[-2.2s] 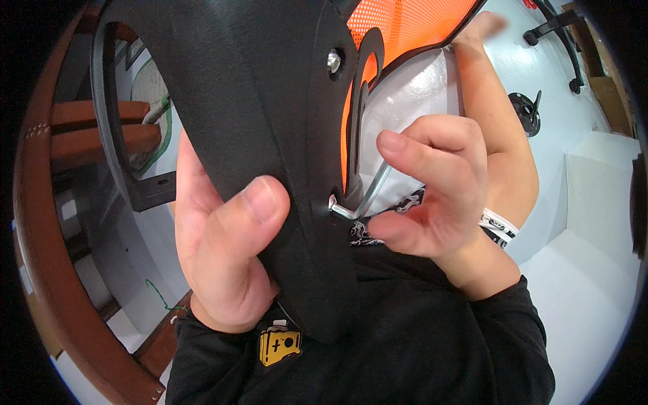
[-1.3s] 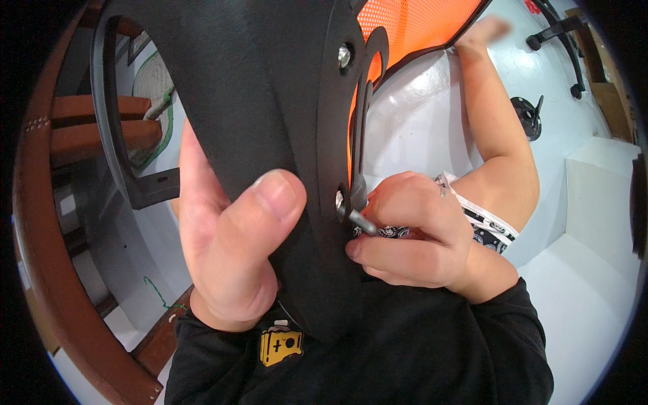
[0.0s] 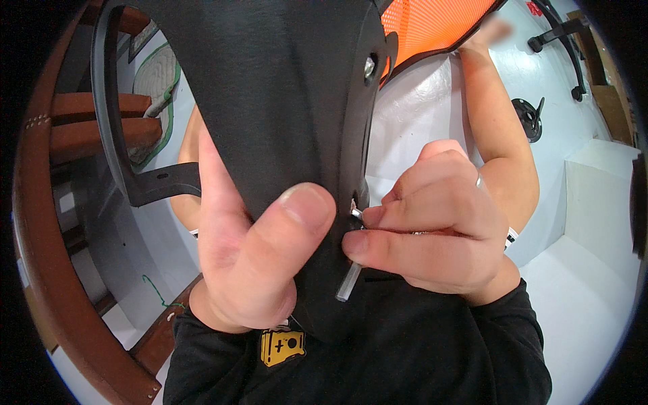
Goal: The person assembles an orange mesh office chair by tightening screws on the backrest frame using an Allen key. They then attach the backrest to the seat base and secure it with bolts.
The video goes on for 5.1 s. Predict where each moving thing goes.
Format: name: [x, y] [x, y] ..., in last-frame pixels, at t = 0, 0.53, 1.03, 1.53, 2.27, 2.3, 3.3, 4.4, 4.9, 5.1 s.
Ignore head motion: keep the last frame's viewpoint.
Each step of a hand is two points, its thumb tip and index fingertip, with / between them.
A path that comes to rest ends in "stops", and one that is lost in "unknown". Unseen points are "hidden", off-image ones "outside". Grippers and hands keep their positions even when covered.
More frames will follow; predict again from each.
orange mesh chair backrest with black armrest frame: [309, 81] [320, 81] [314, 82] [306, 81] [315, 86] [313, 86] [311, 83] [321, 85] stops
silver Allen key: [354, 268] [410, 193] [378, 214] [362, 219] [395, 276] [395, 277] [373, 260] [375, 224] [373, 227] [368, 225]
left hand: [290, 170]/[261, 91] [326, 204]/[261, 87] [269, 186]/[256, 91] [284, 194]/[240, 100] [295, 178]/[256, 92] [293, 178]/[255, 93] [305, 183]/[260, 96] [329, 214]/[269, 86] [313, 205]/[268, 95] [314, 205]/[266, 99]
right hand: [364, 241]/[362, 250] [389, 215]/[423, 135] [368, 219]/[373, 188] [368, 235]/[372, 205] [384, 257]/[395, 249] [382, 255]/[396, 246] [367, 249]/[381, 239] [409, 222]/[390, 257] [354, 237]/[382, 223] [356, 244]/[377, 232]

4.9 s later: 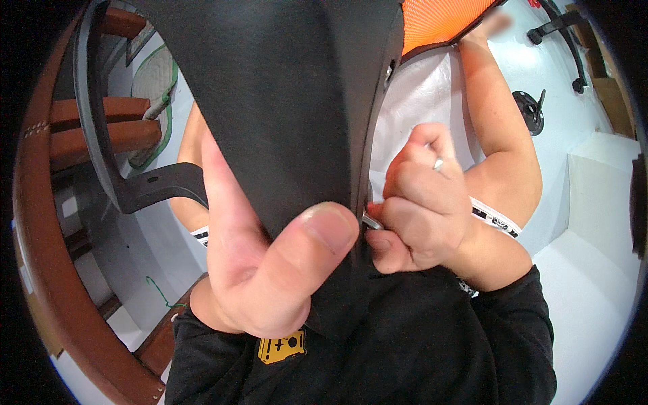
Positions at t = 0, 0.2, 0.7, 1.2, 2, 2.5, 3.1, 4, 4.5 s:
orange mesh chair backrest with black armrest frame: [314, 81] [315, 80] [321, 80] [320, 81] [319, 81] [307, 81] [316, 83] [311, 79] [306, 60]
silver Allen key: [373, 222] [368, 220] [400, 198] [382, 250] [389, 255] [366, 264] [361, 270] [394, 182] [361, 222]
left hand: [306, 199]/[261, 89] [307, 200]/[260, 94] [319, 193]/[262, 92] [312, 186]/[261, 89] [302, 193]/[265, 91] [297, 197]/[248, 94] [294, 218]/[267, 94] [310, 224]/[231, 101] [290, 224]/[233, 99]
right hand: [354, 233]/[382, 218] [356, 240]/[377, 227] [394, 212]/[392, 200] [386, 247]/[382, 224] [378, 249]/[386, 231] [385, 243]/[386, 242] [352, 286]/[378, 241] [370, 224]/[373, 235] [382, 193]/[405, 209]

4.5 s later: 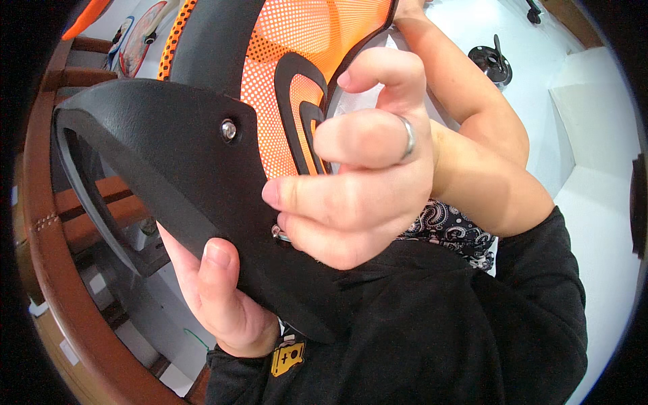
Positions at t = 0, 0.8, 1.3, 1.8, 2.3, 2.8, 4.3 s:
orange mesh chair backrest with black armrest frame: [208, 127] [203, 132] [208, 131] [212, 135] [212, 131] [219, 133] [220, 135]
silver Allen key: [282, 235] [300, 228] [304, 234] [336, 217] [339, 214] [318, 212] [298, 266]
left hand: [215, 249]/[181, 168] [220, 252]/[181, 172] [222, 248]/[180, 170] [230, 251]/[178, 172] [231, 246]/[178, 166] stops
right hand: [296, 206]/[322, 213] [301, 244]/[312, 200] [299, 258]/[324, 221] [329, 218]/[332, 214] [342, 211]/[328, 187] [332, 208]/[308, 208] [320, 252]/[295, 232]

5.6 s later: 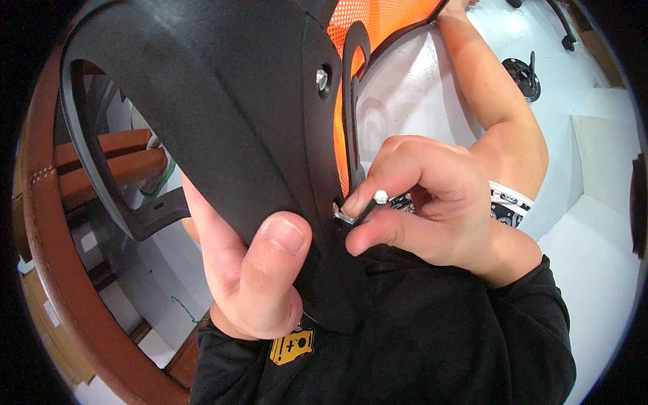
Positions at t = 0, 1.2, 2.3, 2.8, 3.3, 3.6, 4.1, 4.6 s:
orange mesh chair backrest with black armrest frame: [273, 91] [269, 85] [277, 83] [252, 77] [279, 53] [288, 46] stops
silver Allen key: [364, 211] hidden [352, 218] [343, 209] [379, 75] [352, 88] [345, 74] [345, 82]
left hand: [286, 225]/[210, 126] [287, 224]/[212, 118] [293, 231]/[224, 121] [290, 218]/[210, 104] [322, 229]/[215, 97] [327, 226]/[215, 97] [323, 215]/[213, 95] [330, 220]/[217, 99]
right hand: [347, 260]/[354, 207] [361, 149]/[364, 167] [327, 217]/[348, 186] [338, 201]/[346, 180] [379, 109]/[388, 56] [372, 115]/[381, 82] [397, 79]/[388, 68] [364, 89]/[375, 72]

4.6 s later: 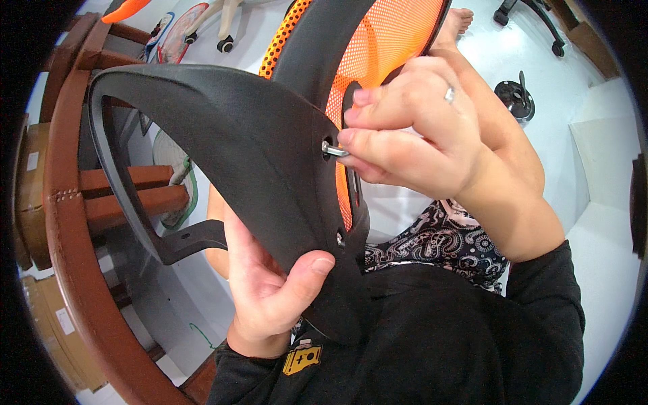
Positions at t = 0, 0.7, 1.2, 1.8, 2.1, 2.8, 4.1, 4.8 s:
orange mesh chair backrest with black armrest frame: [289, 127] [295, 133] [293, 134] [296, 134] [295, 135] [321, 116] [285, 128] [289, 137]
silver Allen key: [337, 152] [347, 162] [351, 169] [373, 186] [362, 198] [338, 212] [339, 163] [344, 168]
left hand: [328, 257]/[243, 165] [336, 266]/[249, 164] [334, 262]/[251, 164] [340, 263]/[257, 165] [340, 265]/[256, 164] [330, 256]/[269, 176] [323, 261]/[248, 170] [322, 266]/[241, 171]
right hand: [353, 155]/[358, 145] [351, 179]/[356, 164] [364, 184]/[345, 168] [371, 168]/[369, 159] [378, 174]/[369, 175] [350, 216]/[357, 189] [356, 142]/[360, 136] [324, 190]/[359, 171]

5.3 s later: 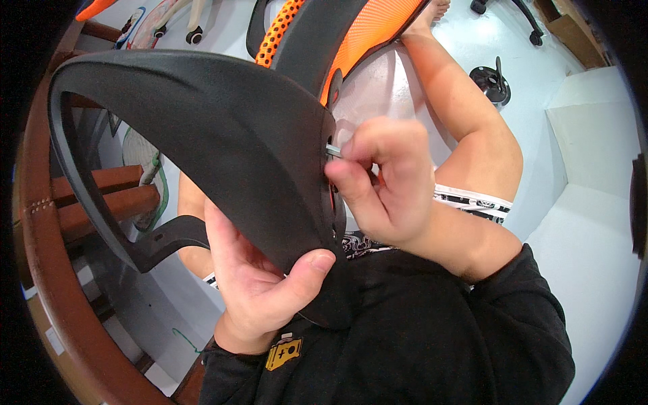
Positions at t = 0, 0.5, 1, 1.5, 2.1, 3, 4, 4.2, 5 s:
orange mesh chair backrest with black armrest frame: [283, 122] [280, 118] [280, 120] [281, 119] [288, 124] [262, 103] [214, 103] [244, 73] [226, 77]
silver Allen key: [335, 152] [372, 172] [358, 172] [346, 191] [353, 201] [333, 88] [278, 116] [270, 121] [322, 93]
left hand: [324, 255]/[226, 157] [325, 253]/[226, 156] [326, 257]/[234, 156] [328, 255]/[231, 154] [334, 265]/[241, 162] [304, 235]/[226, 137] [260, 224]/[192, 137] [255, 212]/[199, 125] [282, 229]/[201, 127]
right hand: [317, 172]/[339, 153] [359, 178]/[351, 154] [369, 189]/[355, 175] [351, 177]/[347, 172] [332, 227]/[353, 180] [321, 128]/[315, 121] [268, 87]/[303, 78] [275, 93]/[311, 88] [294, 119]/[310, 61]

